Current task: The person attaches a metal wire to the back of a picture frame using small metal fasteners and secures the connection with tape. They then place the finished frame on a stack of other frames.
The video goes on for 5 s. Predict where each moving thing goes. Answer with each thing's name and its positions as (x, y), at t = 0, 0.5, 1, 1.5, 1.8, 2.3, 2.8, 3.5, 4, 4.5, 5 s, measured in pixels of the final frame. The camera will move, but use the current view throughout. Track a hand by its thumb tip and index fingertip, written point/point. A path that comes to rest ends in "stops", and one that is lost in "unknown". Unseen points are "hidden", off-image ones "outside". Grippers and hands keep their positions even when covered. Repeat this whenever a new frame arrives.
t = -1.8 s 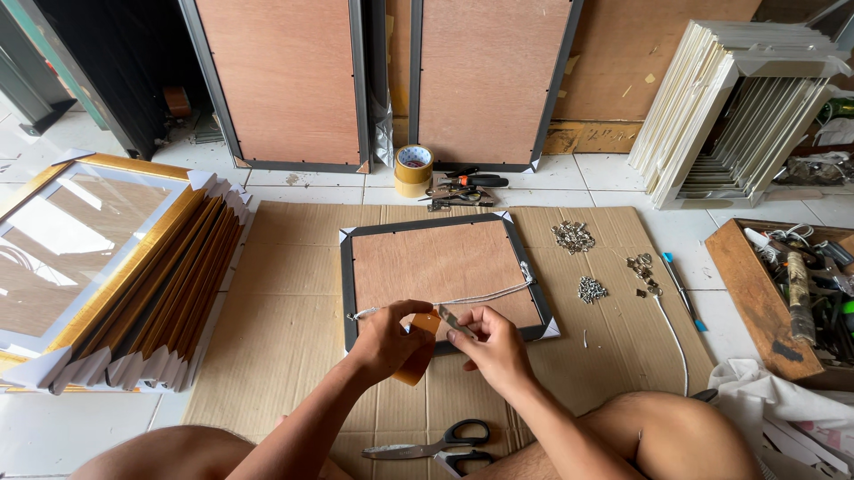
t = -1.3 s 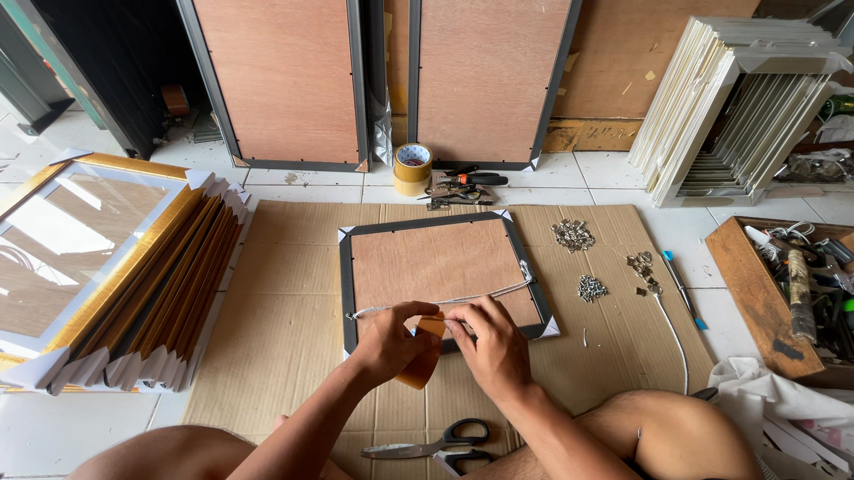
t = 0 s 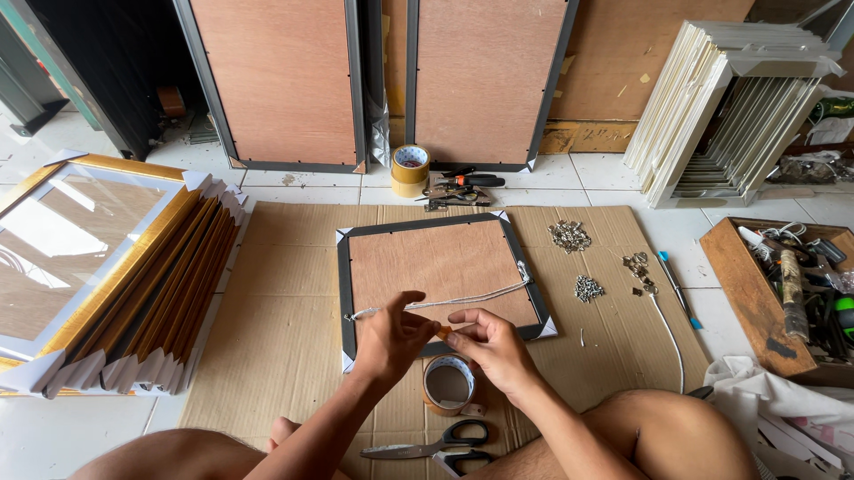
small piece of brown tape: (443, 331) (446, 322) (444, 324) (441, 320) (441, 327) (441, 334) (425, 315) (444, 321) (453, 320) (448, 313) (446, 311)
left hand: (439, 326)/(425, 298) (431, 324)/(433, 319) (435, 316)/(432, 336) (438, 312)/(437, 331) (441, 317)/(438, 339) (444, 325)/(441, 348) (421, 302)/(425, 323) (444, 315)/(442, 334) (454, 322)/(451, 336) (438, 307)/(439, 322) (439, 308)/(444, 327)
right hand: (446, 337)/(448, 322) (453, 329)/(455, 312) (459, 325)/(453, 301) (450, 334)/(456, 314) (449, 332)/(447, 330) (453, 338)/(450, 339) (461, 335)/(463, 339) (454, 331)/(450, 332) (452, 326)/(457, 334) (460, 315)/(452, 299) (442, 324)/(454, 321)

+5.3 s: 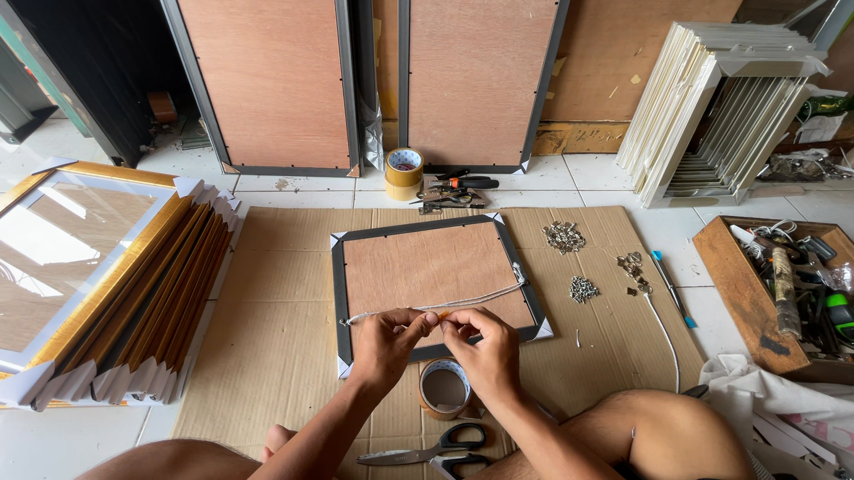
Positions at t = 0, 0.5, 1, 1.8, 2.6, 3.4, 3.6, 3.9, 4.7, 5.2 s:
small piece of brown tape: (440, 317) (424, 303) (449, 326) (453, 330) (448, 313) (528, 245) (529, 253) (524, 259) (514, 277) (511, 274)
left hand: (436, 314)/(434, 334) (416, 300)/(413, 327) (441, 328)/(444, 321) (445, 311)/(459, 328) (437, 313)/(436, 325) (515, 285)/(525, 259) (514, 281)/(520, 278) (509, 284)/(508, 283) (504, 285)/(503, 285) (503, 285)/(501, 287)
right hand: (448, 326)/(446, 328) (473, 303)/(466, 315) (456, 308)/(448, 335) (461, 317)/(459, 331) (449, 316)/(450, 311) (535, 243)/(537, 241) (534, 251)/(534, 248) (529, 261)/(526, 255) (524, 272)/(511, 248) (516, 279)/(504, 248)

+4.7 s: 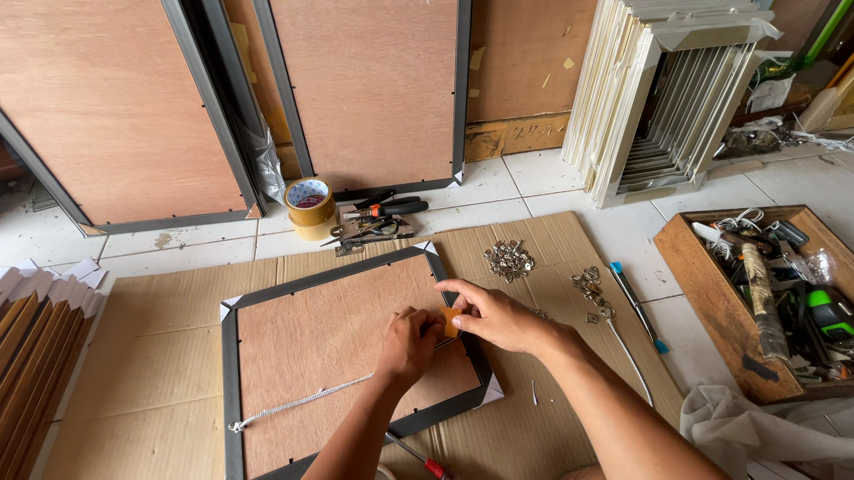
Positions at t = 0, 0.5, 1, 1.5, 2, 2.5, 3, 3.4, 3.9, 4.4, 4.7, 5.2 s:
left hand: (443, 329)/(443, 328) (441, 329)/(441, 331) (437, 325)/(438, 328) (437, 326)/(437, 331) (438, 326)/(438, 331) (437, 325)/(438, 330) (431, 336)/(431, 336) (433, 345)/(443, 335) (435, 329)/(432, 342) (432, 327)/(432, 338) stops
right hand: (458, 320)/(442, 289) (450, 328)/(434, 289) (452, 329)/(435, 288) (448, 333)/(432, 292) (445, 327)/(425, 297) (449, 333)/(438, 295) (452, 329)/(436, 301) (448, 325)/(439, 292) (446, 324)/(445, 288) (452, 328)/(442, 325) (442, 351)/(438, 336) (441, 330)/(450, 329)

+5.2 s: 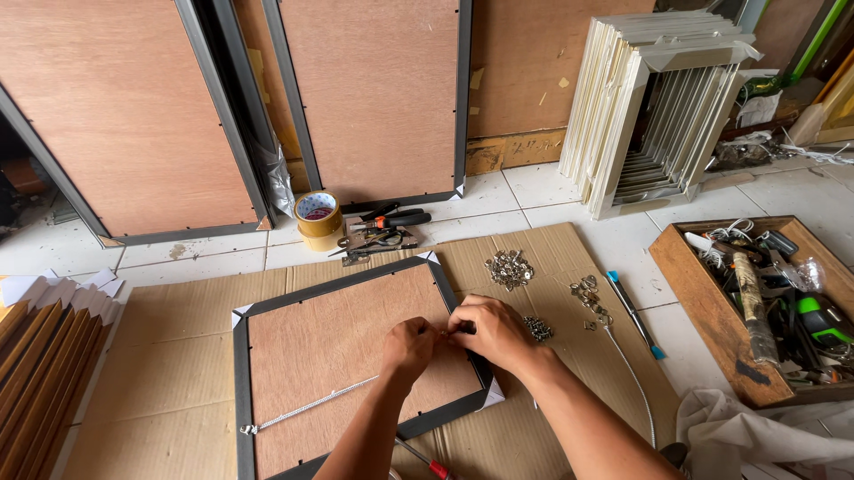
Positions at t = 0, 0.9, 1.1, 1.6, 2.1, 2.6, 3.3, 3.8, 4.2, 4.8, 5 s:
gold picture frame with hanging cord: (363, 368) (363, 368) (363, 368) (363, 368) (363, 368) (347, 369) (278, 321) outside outside outside outside
left hand: (433, 332)/(437, 341) (434, 328)/(437, 341) (435, 325)/(437, 338) (434, 322)/(437, 339) (418, 415)/(396, 395) (396, 359)/(382, 357) outside outside unknown
right hand: (447, 335)/(455, 334) (451, 314)/(445, 318) (452, 335)/(447, 321) (454, 332)/(443, 336) (443, 348)/(433, 331) (396, 444)/(392, 333) (294, 326)/(325, 273) outside outside outside outside

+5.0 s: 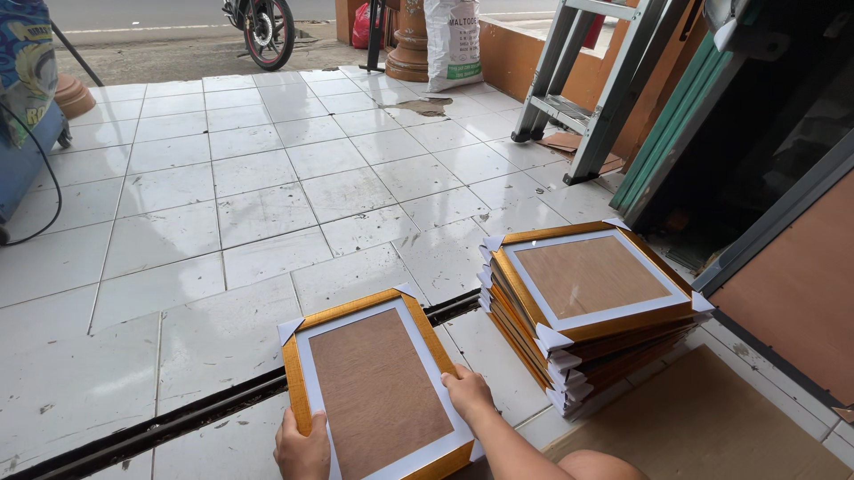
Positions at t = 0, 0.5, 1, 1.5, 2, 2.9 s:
gold picture frame with hanging cord: (380, 391) (376, 392) (360, 374) (301, 413) (347, 357) (372, 373)
left hand: (317, 411)/(286, 407) (313, 417)/(307, 415) (288, 398)/(274, 393) (320, 296)/(297, 333) (388, 258)/(372, 239) (313, 408)/(286, 405)
right hand: (447, 374)/(454, 364) (461, 377)/(451, 393) (442, 350)/(439, 350) (449, 293)/(447, 312) (455, 317)/(448, 335) (453, 376)/(456, 388)

